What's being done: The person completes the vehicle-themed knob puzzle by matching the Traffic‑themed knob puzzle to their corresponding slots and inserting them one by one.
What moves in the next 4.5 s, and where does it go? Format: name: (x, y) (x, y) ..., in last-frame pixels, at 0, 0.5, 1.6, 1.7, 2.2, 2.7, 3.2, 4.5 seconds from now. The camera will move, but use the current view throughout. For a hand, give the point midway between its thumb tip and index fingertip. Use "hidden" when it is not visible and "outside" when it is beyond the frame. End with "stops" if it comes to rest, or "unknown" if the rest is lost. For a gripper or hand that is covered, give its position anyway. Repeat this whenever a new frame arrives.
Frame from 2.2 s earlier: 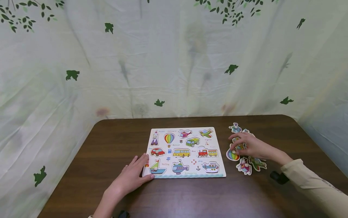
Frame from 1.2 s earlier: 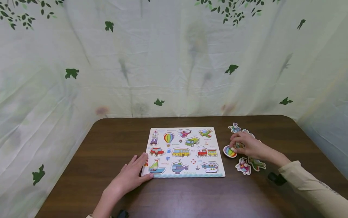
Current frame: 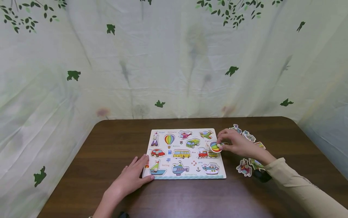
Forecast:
rainbow hot-air balloon puzzle piece: (216, 147) (209, 144) (196, 138) (194, 137) (185, 136) (178, 136) (171, 136) (169, 139)
right hand: (213, 147) (207, 144) (194, 139) (192, 138) (182, 138) (174, 138) (167, 137) (164, 140)

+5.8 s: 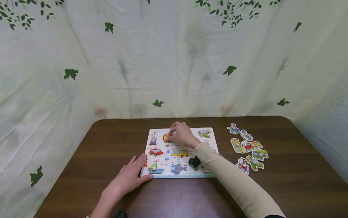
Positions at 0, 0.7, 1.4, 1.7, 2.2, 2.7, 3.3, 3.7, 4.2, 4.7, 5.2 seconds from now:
right hand: (162, 139) (163, 135) (176, 134) (182, 136) (204, 142) (224, 153) (238, 166) (238, 165) (237, 167) (238, 166) (237, 159)

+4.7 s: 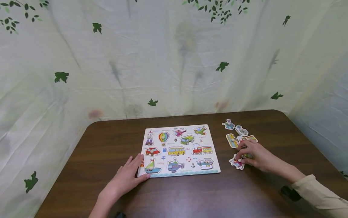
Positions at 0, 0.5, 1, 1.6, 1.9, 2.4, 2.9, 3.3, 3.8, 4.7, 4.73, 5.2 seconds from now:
pink helicopter puzzle piece: (237, 162) (235, 156) (222, 146) (210, 139) (203, 135) (193, 131) (182, 130) (179, 132) stops
right hand: (234, 162) (232, 155) (220, 147) (207, 139) (200, 135) (190, 131) (180, 130) (176, 131) stops

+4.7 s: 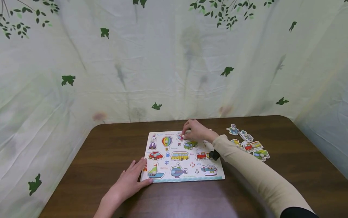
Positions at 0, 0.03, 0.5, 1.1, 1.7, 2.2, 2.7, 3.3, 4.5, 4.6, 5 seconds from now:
right hand: (178, 137) (178, 137) (180, 136) (189, 131) (207, 123) (223, 126) (228, 129) stops

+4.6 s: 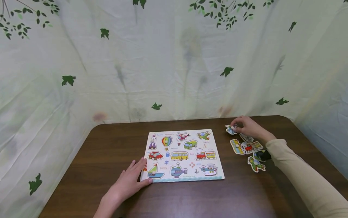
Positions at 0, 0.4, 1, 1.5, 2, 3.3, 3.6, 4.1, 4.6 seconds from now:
blue submarine puzzle piece: (232, 130) (233, 130) (231, 133) (227, 136) (222, 142) (200, 161) (194, 163) (185, 166) (178, 170)
right hand: (227, 128) (229, 129) (226, 131) (223, 135) (219, 142) (196, 161) (191, 163) (182, 166) (175, 169)

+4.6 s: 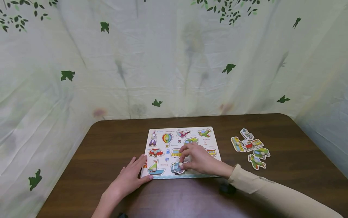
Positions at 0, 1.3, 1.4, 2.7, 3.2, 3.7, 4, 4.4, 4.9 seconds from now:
right hand: (176, 166) (173, 168) (173, 168) (206, 162) (225, 151) (236, 144) (234, 143) stops

